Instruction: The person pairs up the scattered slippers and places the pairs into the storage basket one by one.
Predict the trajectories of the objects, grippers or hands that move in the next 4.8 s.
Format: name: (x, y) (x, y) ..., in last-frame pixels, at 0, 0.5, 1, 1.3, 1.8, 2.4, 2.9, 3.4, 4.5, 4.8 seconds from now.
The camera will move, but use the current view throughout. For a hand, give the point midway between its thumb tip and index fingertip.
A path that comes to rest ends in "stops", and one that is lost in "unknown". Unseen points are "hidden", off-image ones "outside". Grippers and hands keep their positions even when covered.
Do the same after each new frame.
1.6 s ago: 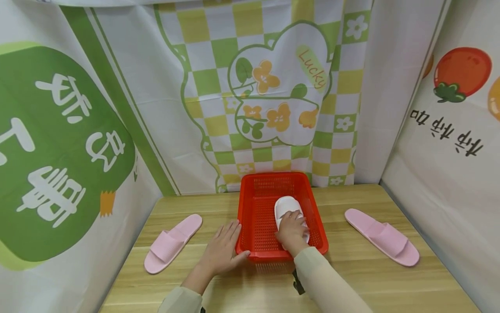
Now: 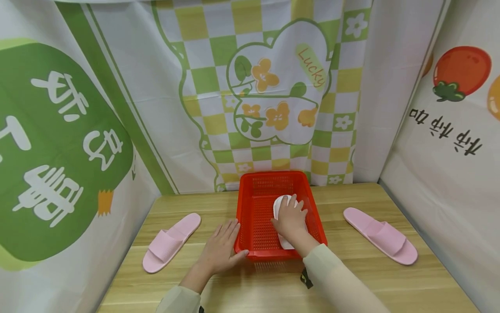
right hand: (272, 207) (275, 209) (287, 213) (296, 211) (318, 210) (345, 216) (360, 223) (366, 230) (371, 237) (370, 236)

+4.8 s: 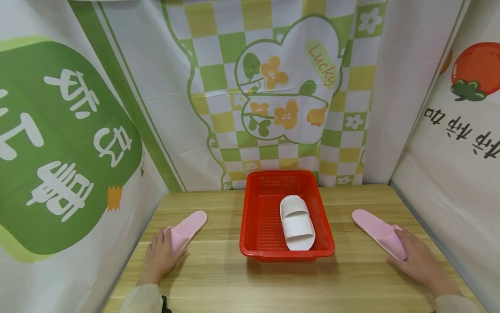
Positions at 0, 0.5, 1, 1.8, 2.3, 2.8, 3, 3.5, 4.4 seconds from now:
pink slipper: (180, 237) (180, 236) (180, 236) (180, 236) (181, 236) (181, 234) (182, 233) (185, 229) (201, 217)
pink slipper: (388, 237) (389, 237) (390, 237) (390, 238) (389, 237) (390, 234) (391, 231) (392, 225) (389, 216)
left hand: (174, 236) (173, 236) (173, 237) (172, 236) (174, 235) (173, 233) (174, 232) (176, 228) (189, 219)
right hand: (379, 239) (380, 239) (379, 237) (379, 237) (379, 237) (379, 232) (381, 230) (381, 225) (379, 217)

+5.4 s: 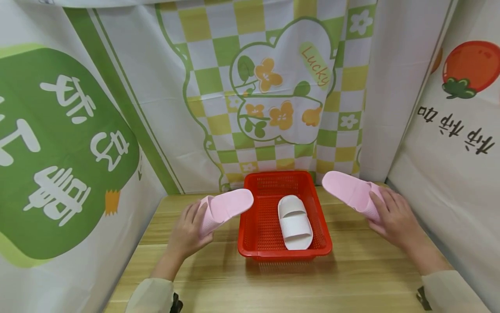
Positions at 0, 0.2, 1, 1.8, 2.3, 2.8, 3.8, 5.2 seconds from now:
pink slipper: (220, 211) (222, 210) (230, 211) (238, 209) (244, 212) (249, 213) (252, 218) (258, 224)
pink slipper: (359, 197) (354, 195) (331, 194) (313, 198) (306, 203) (301, 208) (292, 215) (289, 223)
left hand: (203, 216) (205, 216) (212, 215) (218, 215) (223, 216) (229, 218) (240, 221) (251, 227)
right hand: (360, 204) (355, 203) (337, 204) (322, 208) (315, 212) (312, 216) (303, 222) (292, 229)

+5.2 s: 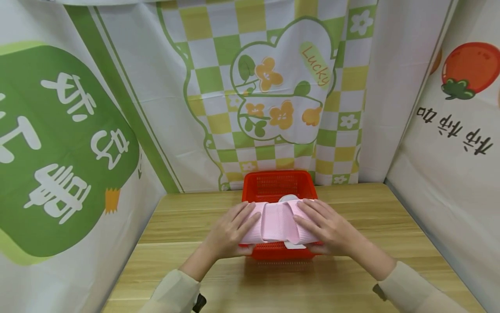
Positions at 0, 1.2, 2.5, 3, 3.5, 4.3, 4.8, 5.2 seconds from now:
pink slipper: (258, 223) (263, 224) (261, 225) (262, 228) (262, 230) (263, 232) (264, 230) (264, 226)
pink slipper: (288, 222) (286, 225) (284, 226) (287, 230) stops
left hand: (251, 226) (256, 228) (255, 229) (255, 231) (256, 235) (256, 236) (257, 235) (256, 231)
right hand: (292, 228) (285, 231) (283, 234) (286, 241) (285, 245) (285, 246) (284, 245) (282, 242)

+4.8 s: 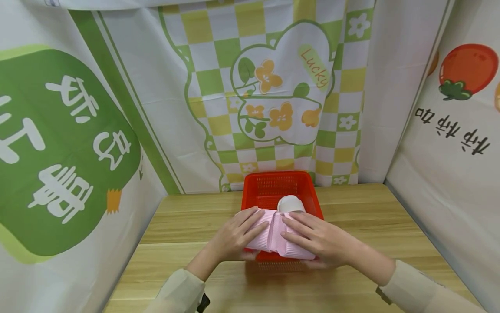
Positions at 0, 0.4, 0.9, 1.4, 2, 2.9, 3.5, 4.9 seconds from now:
pink slipper: (264, 230) (264, 225) (265, 215) (268, 202) (271, 192) (273, 188) (272, 186) (270, 192)
pink slipper: (287, 234) (287, 232) (286, 225) (287, 215) (287, 207) (284, 203) (281, 202) (274, 207)
left hand: (257, 234) (256, 231) (252, 225) (249, 226) (244, 229) (239, 233) stops
right hand: (283, 244) (282, 241) (282, 235) (284, 223) (283, 214) (279, 208) (274, 204) (261, 204)

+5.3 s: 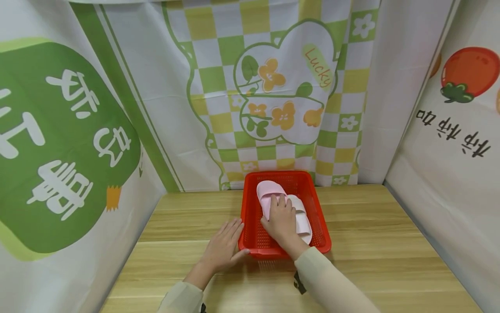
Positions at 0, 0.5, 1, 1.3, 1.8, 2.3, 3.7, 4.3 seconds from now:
pink slipper: (271, 194) (269, 196) (267, 198) (267, 200) stops
pink slipper: (273, 210) (272, 212) (270, 214) (268, 215) stops
right hand: (262, 205) (258, 207) (256, 208) (254, 208) (253, 210) (252, 212) stops

